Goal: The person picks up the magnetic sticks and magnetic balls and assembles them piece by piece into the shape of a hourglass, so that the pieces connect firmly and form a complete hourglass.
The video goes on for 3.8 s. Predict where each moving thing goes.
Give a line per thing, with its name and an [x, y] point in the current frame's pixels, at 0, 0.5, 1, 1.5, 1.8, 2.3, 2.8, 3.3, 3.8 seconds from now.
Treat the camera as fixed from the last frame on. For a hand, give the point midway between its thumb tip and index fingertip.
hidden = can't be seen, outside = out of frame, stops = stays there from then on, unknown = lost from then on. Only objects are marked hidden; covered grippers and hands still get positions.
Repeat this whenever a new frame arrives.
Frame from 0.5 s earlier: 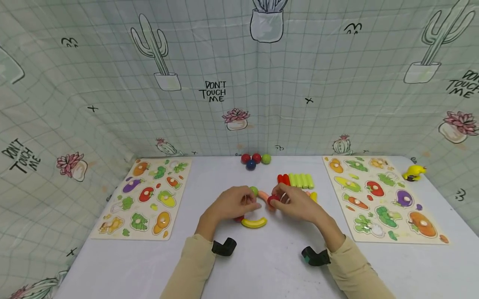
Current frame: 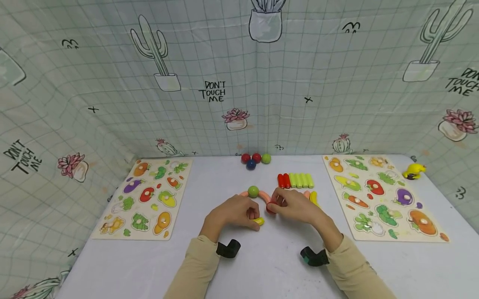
left hand: [259, 223] [259, 222] [259, 222] [259, 222] [258, 224] [258, 223] [260, 222] [262, 211] [245, 190]
right hand: [271, 205] [268, 209] [268, 209] [268, 204] [272, 206] [270, 205] [272, 205] [272, 202] [280, 189]

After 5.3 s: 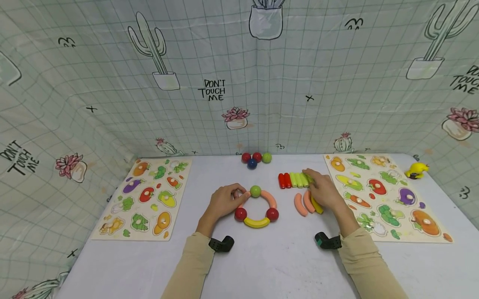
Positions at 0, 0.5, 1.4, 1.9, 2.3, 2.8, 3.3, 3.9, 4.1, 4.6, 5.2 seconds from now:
short lime green magnetic stick: hidden [311, 178] [311, 176] [309, 175] [304, 176] [293, 182] [288, 186] [279, 194] [277, 197] [273, 201] [272, 202]
right hand: [307, 177] [308, 177] [310, 176] [308, 174] [302, 174] [292, 181] [288, 184] [280, 193] [277, 195] [273, 200] [272, 201]

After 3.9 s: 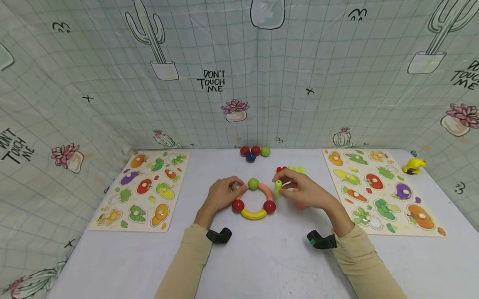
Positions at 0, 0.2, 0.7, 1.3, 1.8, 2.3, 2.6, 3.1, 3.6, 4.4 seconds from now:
red magnetic ball: [269, 207] [269, 207] [269, 207] [269, 207] [269, 207] [269, 207] [269, 207] [269, 207] [268, 203] [258, 197]
red magnetic ball: [238, 206] [238, 206] [238, 206] [238, 206] [238, 206] [238, 206] [238, 206] [238, 206] [239, 212] [242, 222]
short lime green magnetic stick: [278, 188] [275, 191] [272, 195] [271, 196] [270, 196] [271, 196] [271, 196] [271, 196] [267, 193] [254, 187]
left hand: [247, 186] [246, 186] [247, 186] [247, 186] [247, 186] [248, 182] [254, 181] [270, 191] [265, 189] [254, 191]
right hand: [278, 187] [276, 189] [272, 194] [270, 194] [270, 195] [283, 183] [290, 177] [295, 175] stops

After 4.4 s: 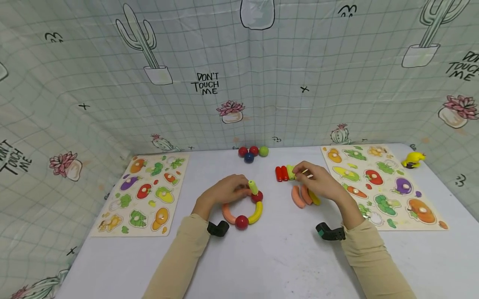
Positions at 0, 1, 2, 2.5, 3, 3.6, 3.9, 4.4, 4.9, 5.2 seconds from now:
red magnetic ball: [257, 197] [247, 189] [243, 189] stops
red magnetic ball: [242, 223] [256, 215] [264, 209] [268, 204] [270, 199] [270, 195] stops
green magnetic ball: hidden [226, 209] [233, 215] [238, 218] [246, 218] [252, 217] stops
yellow curved magnetic stick: [257, 213] [259, 199] [257, 194] [258, 192] [257, 189] stops
pink curved magnetic stick: [228, 213] [239, 220] [250, 220] [257, 219] [263, 216] [268, 211] stops
short lime green magnetic stick: [253, 188] [244, 182] stops
right hand: [296, 174] [298, 174] [299, 174] [302, 169] [301, 165] stops

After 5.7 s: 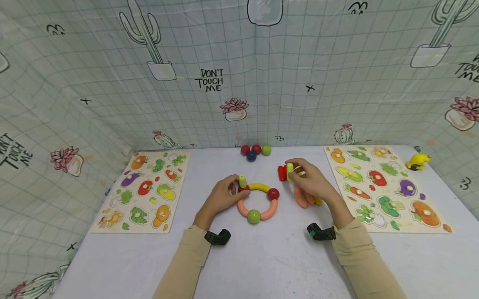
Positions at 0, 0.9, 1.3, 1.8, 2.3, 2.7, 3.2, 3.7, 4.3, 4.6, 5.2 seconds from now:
red magnetic ball: [243, 189] [243, 189] [243, 189] [243, 189] [243, 189] [243, 189] [243, 189] [243, 189] [243, 194] [243, 195] [239, 202]
red magnetic ball: [273, 194] [273, 194] [273, 194] [273, 194] [273, 194] [273, 194] [273, 194] [273, 194] [270, 188] [271, 187] [264, 186]
green magnetic ball: [254, 217] [254, 217] [254, 217] [254, 217] [254, 217] [254, 217] [254, 217] [254, 217] [265, 214] stops
yellow curved magnetic stick: [259, 187] [259, 187] [259, 187] [259, 187] [259, 187] [259, 187] [259, 187] [259, 187] [256, 185] [256, 186] [249, 189]
pink curved magnetic stick: [242, 208] [242, 208] [242, 208] [242, 208] [242, 208] [242, 208] [242, 208] [242, 208] [248, 210] [248, 211] [250, 215]
pink curved magnetic stick: [270, 211] [270, 211] [270, 211] [270, 211] [270, 211] [270, 211] [270, 211] [270, 211] [277, 203] [276, 204] [272, 198]
short lime green magnetic stick: [242, 181] [242, 181] [242, 181] [242, 181] [242, 181] [242, 181] [242, 181] [242, 181] [242, 186] [242, 186] [238, 194]
short lime green magnetic stick: [290, 170] [280, 176] [275, 181] [274, 182] [274, 182] [274, 184] [274, 184] [274, 183] [271, 177] [271, 178] [262, 177]
right hand: [288, 168] [277, 176] [274, 180] [273, 181] [273, 182] [273, 182] [273, 183] [275, 191] [275, 185] [278, 195] [271, 194]

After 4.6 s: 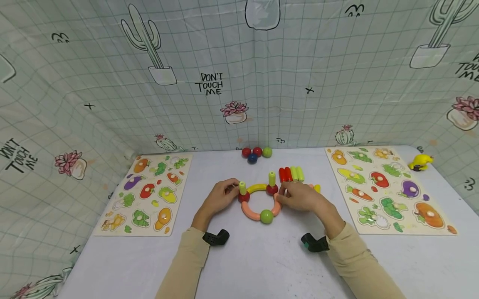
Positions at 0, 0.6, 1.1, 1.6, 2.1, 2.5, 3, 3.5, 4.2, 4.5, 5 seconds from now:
red magnetic ball: [244, 197] [240, 204] [240, 205] [242, 209] [243, 210] [243, 210] [243, 210] [243, 210] [243, 210] [245, 203] [246, 203]
red magnetic ball: [272, 189] [264, 188] [261, 187] [258, 186] [257, 186] [257, 186] [257, 186] [257, 186] [257, 186] [258, 181] [259, 181]
green magnetic ball: [266, 217] [269, 217] [270, 214] [274, 209] [275, 208] [275, 208] [275, 208] [275, 208] [275, 208] [276, 202] [276, 201]
pink curved magnetic stick: [249, 213] [251, 217] [252, 217] [258, 218] [259, 217] [259, 217] [259, 217] [259, 217] [259, 217] [261, 211] [261, 210]
pink curved magnetic stick: [277, 206] [273, 200] [272, 197] [270, 193] [271, 193] [271, 193] [271, 193] [271, 193] [271, 193] [272, 187] [272, 187]
short lime green magnetic stick: [242, 189] [239, 196] [238, 197] [241, 201] [243, 201] [243, 201] [243, 201] [243, 201] [243, 201] [244, 195] [245, 194]
short lime green magnetic stick: [272, 179] [263, 179] [260, 177] [256, 177] [255, 176] [255, 176] [255, 176] [255, 176] [255, 176] [257, 171] [256, 170]
right hand: [279, 196] [272, 196] [271, 195] [271, 192] [280, 179] [296, 171] [300, 170] [298, 172] [302, 172] stops

